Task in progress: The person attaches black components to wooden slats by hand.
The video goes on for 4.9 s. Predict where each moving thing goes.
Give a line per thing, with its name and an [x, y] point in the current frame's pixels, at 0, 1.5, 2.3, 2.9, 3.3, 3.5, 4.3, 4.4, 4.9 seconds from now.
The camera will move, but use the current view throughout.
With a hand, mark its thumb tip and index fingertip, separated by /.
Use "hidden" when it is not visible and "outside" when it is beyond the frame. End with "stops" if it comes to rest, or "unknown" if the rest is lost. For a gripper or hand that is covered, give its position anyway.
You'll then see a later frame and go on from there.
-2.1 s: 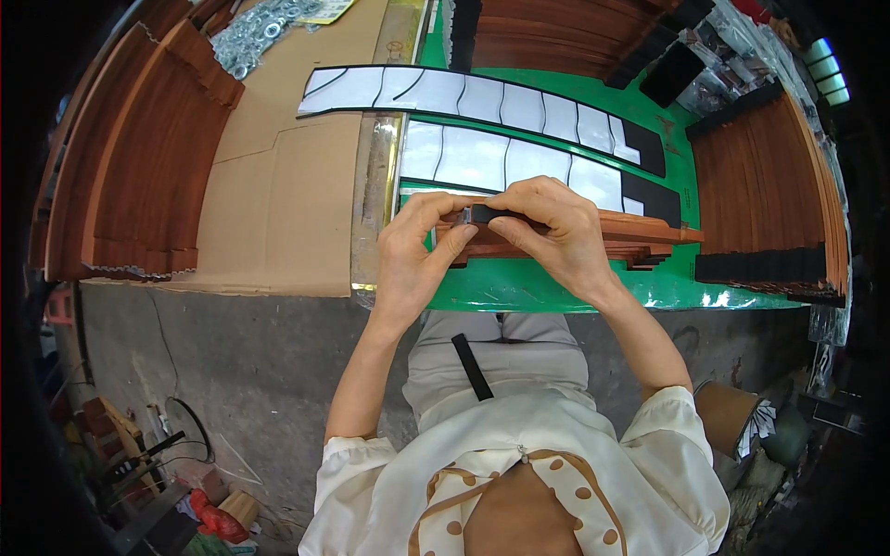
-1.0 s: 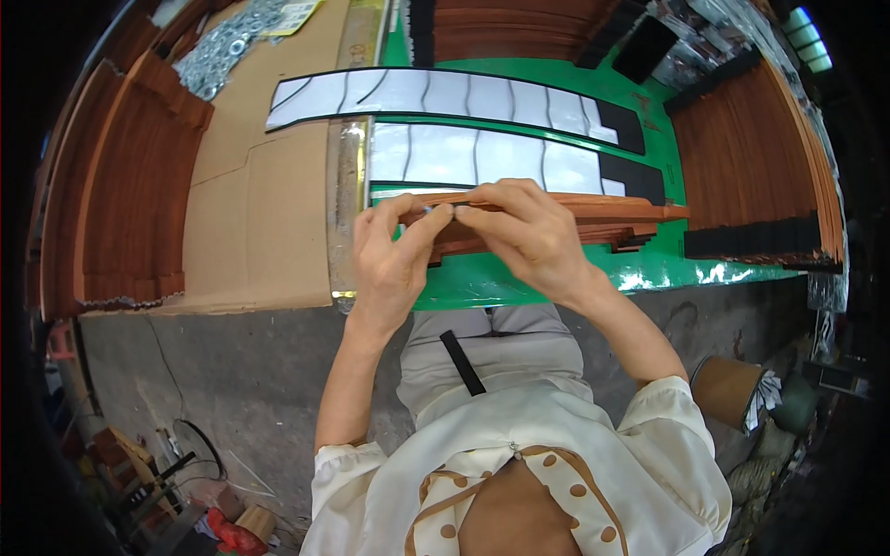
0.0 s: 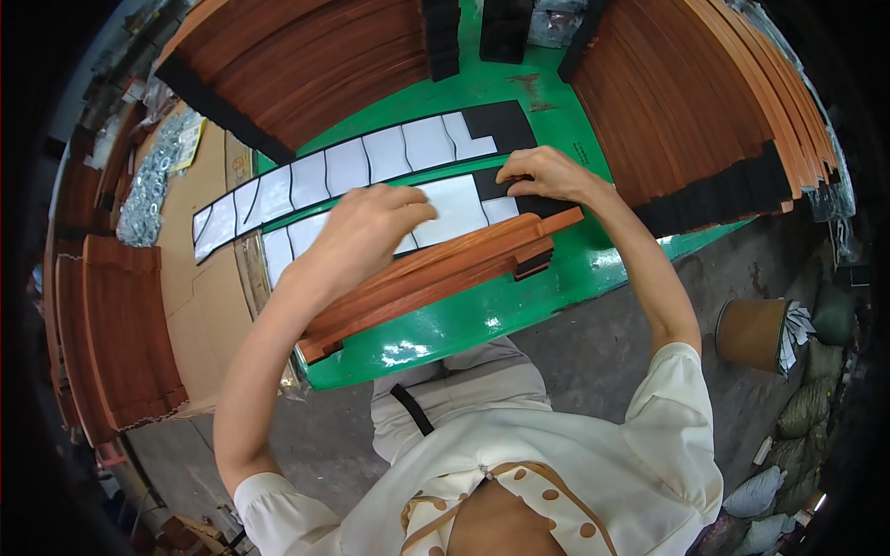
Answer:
reddish-brown wooden slat: [442, 267] [442, 267] [388, 293] [419, 268] stops
small black adhesive pad: hidden hidden [295, 352] [286, 332] stops
small black adhesive pad: [491, 182] [523, 145] [564, 242] [553, 211] [548, 211] [547, 213] [546, 216] [546, 216] [561, 213]
left hand: [405, 235]/[429, 220] [463, 188]/[474, 179] [551, 262]/[557, 228] [539, 237]/[528, 215] [537, 237]/[526, 218] [537, 237]/[526, 217] [541, 235]/[528, 218] [540, 233]/[527, 218] [541, 233]/[543, 215]
right hand: [511, 194]/[504, 181] [523, 147]/[521, 148] [573, 258]/[572, 234] [575, 219]/[566, 204] [569, 221]/[560, 207] [566, 222]/[557, 208] [564, 224]/[557, 210] [565, 225]/[556, 211] [556, 220]/[557, 196]

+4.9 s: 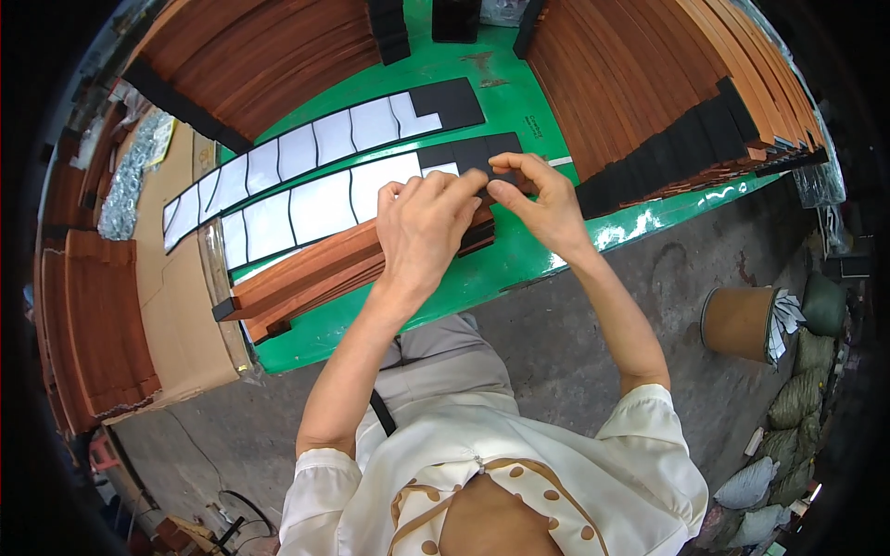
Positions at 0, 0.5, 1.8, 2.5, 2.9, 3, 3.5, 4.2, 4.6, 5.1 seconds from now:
reddish-brown wooden slat: [359, 252] [352, 251] [392, 240] [392, 240] hidden hidden hidden hidden hidden hidden
reddish-brown wooden slat: hidden hidden [55, 349] [51, 311] [289, 292] [310, 280] [325, 262] [374, 263] stops
small black adhesive pad: hidden hidden hidden hidden hidden hidden [373, 96] [429, 102] [414, 84] [222, 220]
left hand: [474, 204]/[473, 183] [442, 231]/[446, 198] [99, 378]/[81, 382] [72, 393]/[66, 391] [222, 343]/[204, 327] [243, 333]/[227, 314] [229, 328]/[211, 280] [321, 211]/[329, 178] [303, 182]/[313, 159] [225, 238]/[222, 231]
right hand: [491, 189]/[493, 165] [522, 161]/[511, 145] [558, 163]/[557, 144] [522, 183]/[511, 175] [377, 247]/[347, 222] [392, 241]/[368, 220] [415, 182]/[394, 141] [443, 125]/[444, 118] [419, 84]/[420, 82] [243, 214]/[230, 214]

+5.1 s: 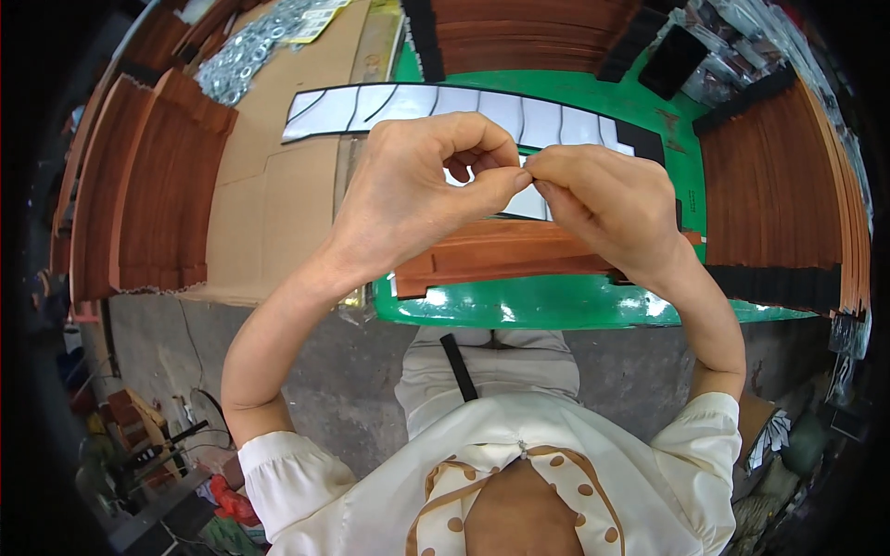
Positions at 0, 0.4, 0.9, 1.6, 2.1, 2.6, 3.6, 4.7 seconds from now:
reddish-brown wooden slat: [535, 250] [535, 250] [587, 244] [577, 246] [573, 249] [588, 245] [581, 250] [581, 250]
small black adhesive pad: [528, 170] [430, 255] [416, 265] [412, 266] [423, 259] [419, 262] hidden hidden
small black adhesive pad: hidden hidden hidden hidden hidden [633, 205] [609, 189] [739, 242]
left hand: [506, 185]/[499, 174] [404, 266]/[396, 230] [416, 279]/[407, 248] [417, 279]/[409, 250] [411, 273]/[408, 251] [396, 278]/[400, 260] [561, 222]/[581, 223] [731, 247]/[742, 223]
right hand: [547, 177]/[544, 171] [451, 269]/[435, 238] [438, 273]/[421, 247] [434, 275]/[423, 251] [454, 277]/[442, 249] [506, 267]/[494, 234] [616, 204]/[626, 202] [725, 248]/[736, 225]

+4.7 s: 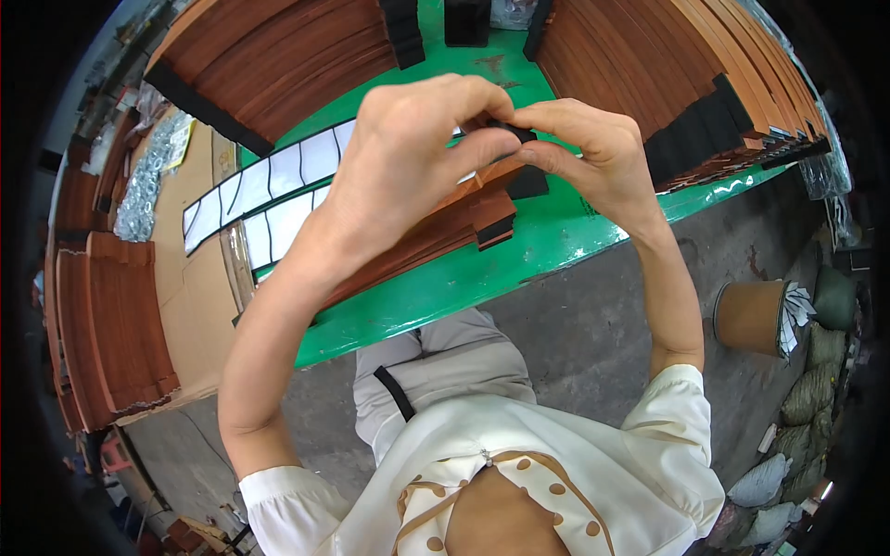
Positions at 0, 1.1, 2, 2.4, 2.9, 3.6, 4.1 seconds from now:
reddish-brown wooden slat: [417, 234] [368, 255] stops
small black adhesive pad: [515, 133] [487, 174] [495, 170] [501, 161] stops
left hand: [503, 146]/[500, 112] [480, 196]/[466, 181] [481, 192]/[468, 176] [478, 187]/[485, 166] stops
right hand: [517, 152]/[512, 118] [505, 180]/[495, 162] [519, 174]/[509, 155] [514, 172]/[505, 152] [506, 174]/[507, 152] [517, 171]/[512, 150] [517, 168]/[509, 150]

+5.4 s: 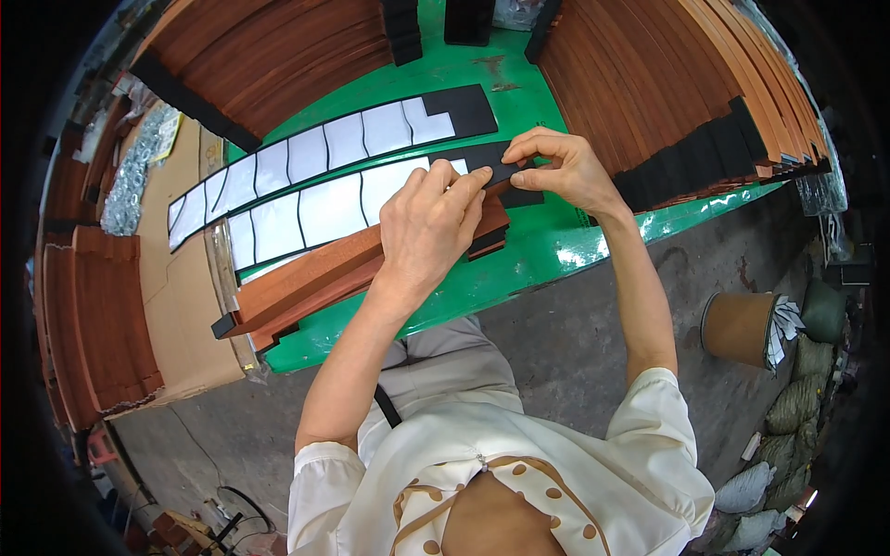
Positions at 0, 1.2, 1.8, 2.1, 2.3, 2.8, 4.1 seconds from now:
reddish-brown wooden slat: [362, 263] [337, 274] [340, 276] [343, 259] [337, 264] stops
small black adhesive pad: [224, 325] [259, 313] [298, 342] hidden hidden hidden hidden
small black adhesive pad: [503, 171] [519, 181] [503, 218] hidden hidden hidden hidden
left hand: [475, 195]/[482, 176] [490, 201]/[498, 178] [262, 350]/[257, 339] [269, 331]/[252, 317] [202, 346]/[180, 335] [116, 388]/[100, 387] [95, 375]/[90, 372]
right hand: [512, 183]/[506, 164] [531, 146]/[520, 131] [549, 171]/[537, 165] [537, 187]/[533, 170] [555, 188]/[550, 167] [578, 170]/[569, 154] [521, 150]/[509, 140]

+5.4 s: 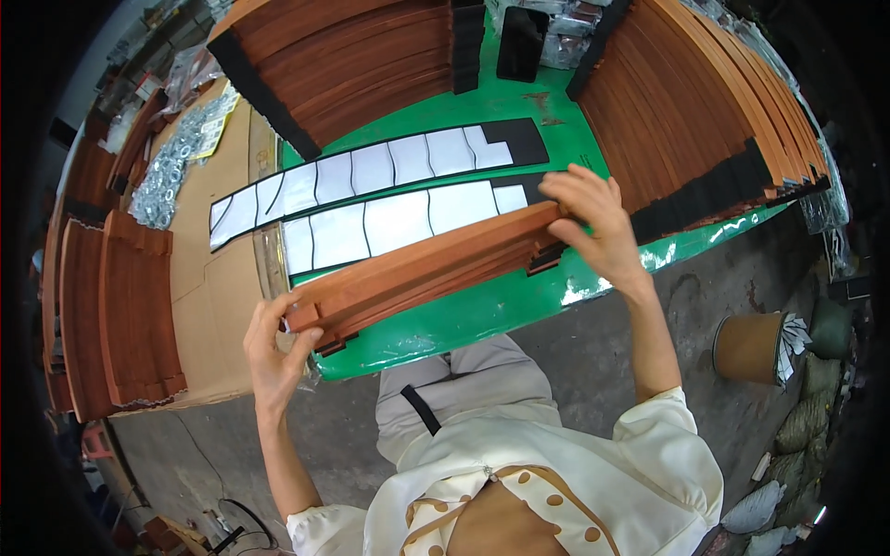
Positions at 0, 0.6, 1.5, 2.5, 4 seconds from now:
reddish-brown wooden slat: [434, 264] [445, 266] [445, 266] [445, 266] [473, 248]
small black adhesive pad: [496, 132] [499, 139] [521, 91] [343, 366] [328, 303]
left hand: [316, 333]/[297, 300] [277, 260]/[283, 250] [274, 215]/[280, 201] [345, 381]/[325, 361] [320, 323]/[305, 303]
right hand: [560, 216]/[555, 188] [509, 156]/[509, 146] [522, 87]/[517, 96] [364, 377]/[336, 361] [342, 314]/[323, 298]

